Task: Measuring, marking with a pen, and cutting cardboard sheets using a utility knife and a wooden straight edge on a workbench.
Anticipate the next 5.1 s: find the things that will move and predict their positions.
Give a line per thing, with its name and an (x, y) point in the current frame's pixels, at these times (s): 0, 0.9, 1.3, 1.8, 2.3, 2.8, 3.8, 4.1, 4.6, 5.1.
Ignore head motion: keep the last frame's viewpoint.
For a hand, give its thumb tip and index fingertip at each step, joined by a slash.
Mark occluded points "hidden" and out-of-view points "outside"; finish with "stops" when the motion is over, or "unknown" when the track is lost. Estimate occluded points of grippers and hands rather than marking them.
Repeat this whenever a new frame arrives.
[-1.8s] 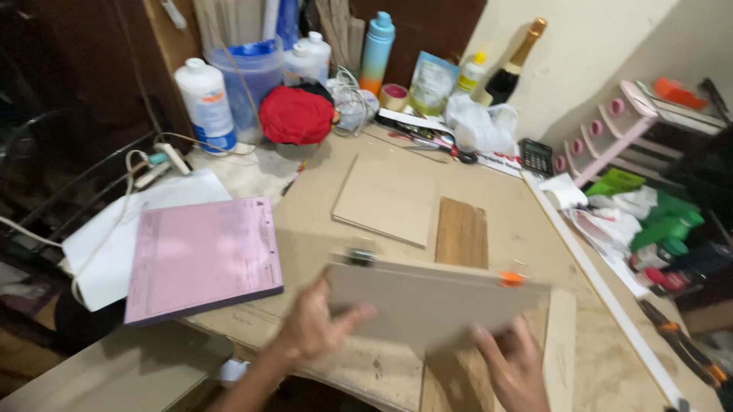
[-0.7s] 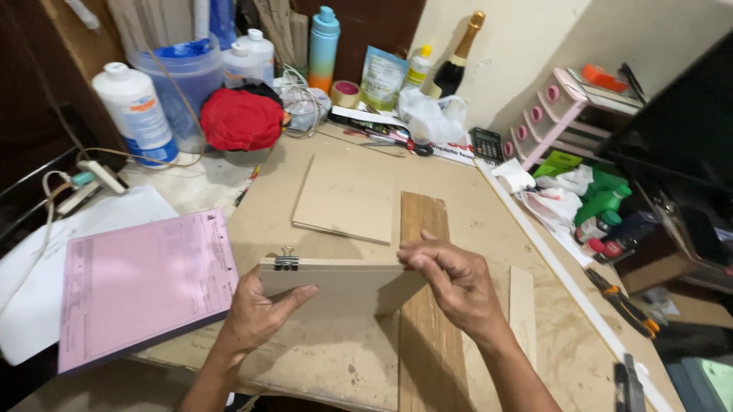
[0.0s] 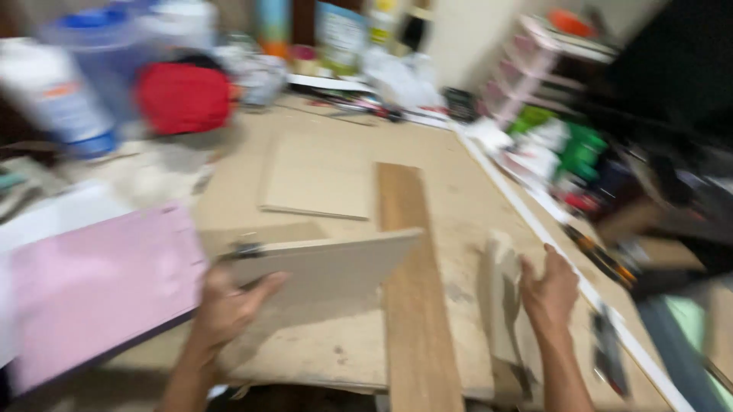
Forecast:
stack of cardboard sheets: (321, 269) (308, 266) (326, 264) (317, 263) (321, 269) (348, 247) (344, 235) (326, 249) (328, 238) (390, 313)
black binder clip: (246, 248) (299, 170) (450, 250) (523, 288) stops
left hand: (282, 277)/(266, 254) (286, 263)/(274, 253) (288, 266)/(255, 237) (276, 267)/(269, 251) (276, 266)/(265, 242) (306, 242)/(252, 193) (287, 248)/(244, 201) (276, 265)/(259, 229) (288, 243)/(257, 218) (388, 270)/(385, 250)
right hand: (527, 261)/(547, 245) (323, 169)/(304, 164) (509, 280)/(510, 275) (369, 263)/(380, 278) (378, 261)/(386, 277) (408, 243)/(399, 243) (406, 259)/(404, 249) (375, 262)/(370, 257) (380, 266)/(382, 271) (392, 379)/(391, 369)

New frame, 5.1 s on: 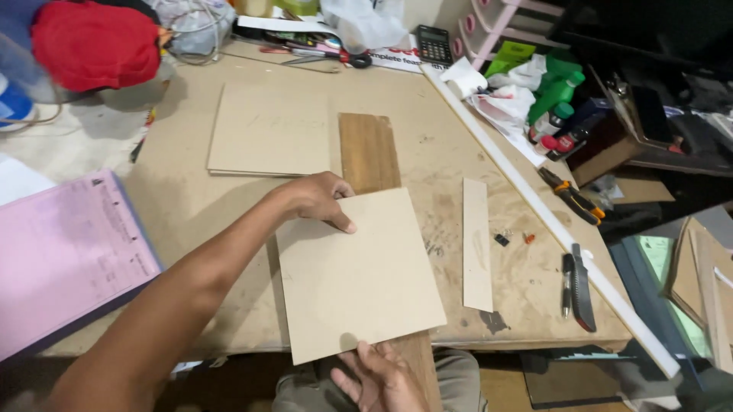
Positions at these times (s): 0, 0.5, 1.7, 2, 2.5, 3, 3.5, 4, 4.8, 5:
stack of cardboard sheets: (357, 275) (351, 262) (344, 261) (344, 265) (343, 264) (356, 264) (344, 272) (343, 258) (333, 256) (332, 257)
left hand: (353, 231)/(351, 210) (353, 224)/(355, 202) (344, 225)/(348, 201) (365, 233)/(357, 205) (367, 235)/(352, 206) (368, 233)/(362, 207) (358, 225)/(356, 213) (307, 347)/(285, 304) (276, 264)/(288, 205) (279, 271)/(288, 210)
right hand: (361, 341)/(363, 330) (365, 354)/(340, 324) (364, 333)/(365, 312) (381, 329)/(364, 309) (378, 327)/(363, 312) (352, 361)/(340, 320) (352, 340)/(339, 313) (355, 330)/(349, 305) (348, 330)/(342, 305) (346, 330)/(339, 307)

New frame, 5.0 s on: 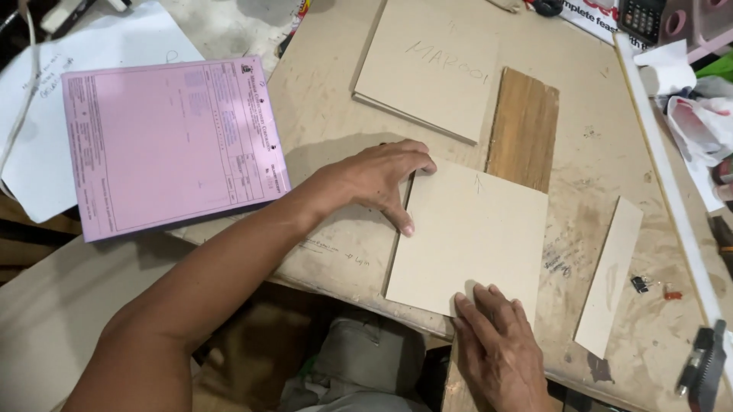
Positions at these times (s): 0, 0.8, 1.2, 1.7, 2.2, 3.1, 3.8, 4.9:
stack of cardboard sheets: (470, 244) (471, 249) (473, 245) (455, 247) (475, 253) (485, 250) (477, 253) (501, 183)
black utility knife: (709, 368) (709, 368) (709, 368) (709, 368) outside outside (653, 370) outside
left hand: (409, 237)/(431, 170) (391, 269)/(422, 208) (387, 284)/(417, 214) (491, 254)/(478, 219) (503, 287)/(516, 210) (522, 303)/(538, 203) (518, 304)/(520, 222) (439, 167)/(412, 141)
right hand: (459, 325)/(457, 297) (454, 325)/(461, 299) (460, 327)/(460, 299) (449, 324)/(449, 293) (696, 392)/(687, 381) outside/(680, 399) (617, 368)/(625, 350) (531, 302)/(539, 258)

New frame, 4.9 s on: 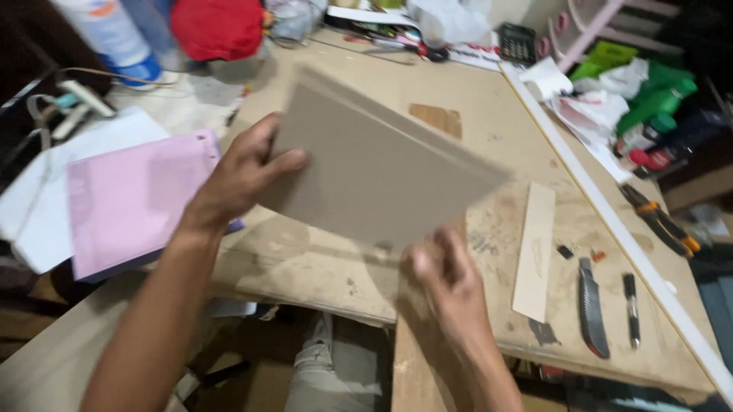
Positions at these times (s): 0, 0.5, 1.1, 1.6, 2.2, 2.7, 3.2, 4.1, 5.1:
stack of cardboard sheets: (372, 166) (323, 193) (324, 199) (330, 196) (358, 242) (382, 270) (401, 274) (404, 254) (399, 233)
left hand: (310, 156)/(295, 146) (280, 194)/(262, 160) (278, 188)/(269, 163) (285, 187)/(270, 160) (297, 227)/(241, 175) (326, 255)/(286, 208) (341, 269)/(307, 222) (349, 239)/(318, 192) (346, 213)/(314, 175)
right hand: (423, 255)/(445, 230) (398, 193)/(403, 178) (381, 197)/(383, 196) (386, 197)/(395, 211) (425, 233)/(415, 216) (451, 264)/(442, 238) (467, 276)/(460, 260) (471, 270)/(478, 247) (449, 214)/(450, 230)

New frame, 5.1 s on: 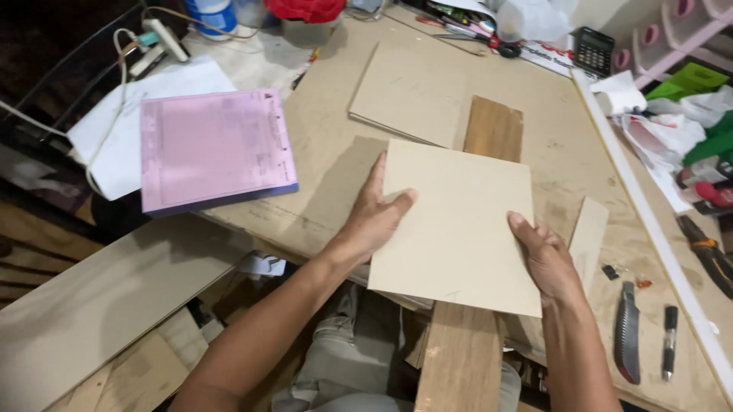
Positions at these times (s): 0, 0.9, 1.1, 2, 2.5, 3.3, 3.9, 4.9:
stack of cardboard sheets: (456, 225) (450, 211) (444, 189) (408, 164) (406, 179) (441, 212) (441, 214) (447, 242)
left hand: (411, 196)/(380, 153) (407, 182)/(382, 130) (393, 168)/(381, 123) (355, 149)/(349, 122) (349, 160)/(344, 138) (400, 175)/(380, 137) (408, 181)/(389, 143) (408, 202)/(390, 156)
right hand: (508, 215)/(505, 231) (513, 204)/(504, 206) (502, 202)/(499, 201) (468, 200)/(470, 188) (460, 196)/(469, 210) (489, 207)/(488, 203) (490, 216)/(488, 209) (509, 251)/(497, 245)

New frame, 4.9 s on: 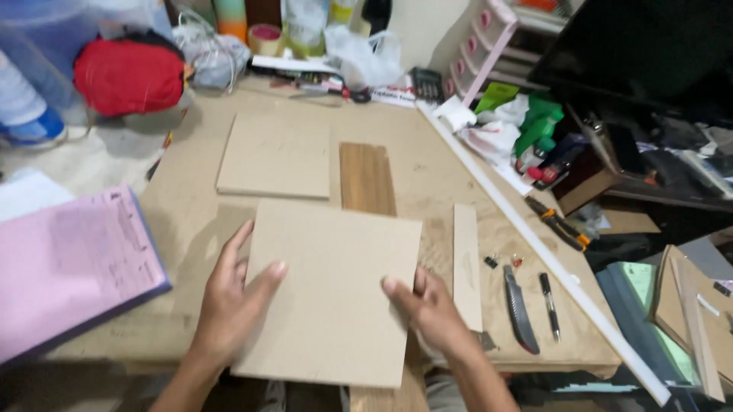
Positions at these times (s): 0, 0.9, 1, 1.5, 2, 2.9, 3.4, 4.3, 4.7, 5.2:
stack of cardboard sheets: (330, 292) (355, 303) (357, 302) (239, 258) (245, 277) (242, 255) (282, 238) (278, 225) (277, 226) (271, 250)
left hand: (279, 267)/(253, 226) (299, 300)/(262, 243) (292, 301)/(265, 249) (217, 307)/(177, 318) (230, 321)/(213, 304) (205, 294)/(191, 276) (226, 255)/(198, 208) (217, 245)/(206, 215) (220, 256)/(201, 224) (223, 259)/(169, 209)
right hand: (385, 282)/(380, 277) (414, 286)/(412, 270) (417, 275)/(424, 274) (238, 249)/(256, 244) (246, 278)/(262, 244) (253, 246)/(279, 247) (331, 223)/(333, 226) (326, 241)/(321, 224) (311, 252)/(319, 230) (320, 259)/(326, 258)

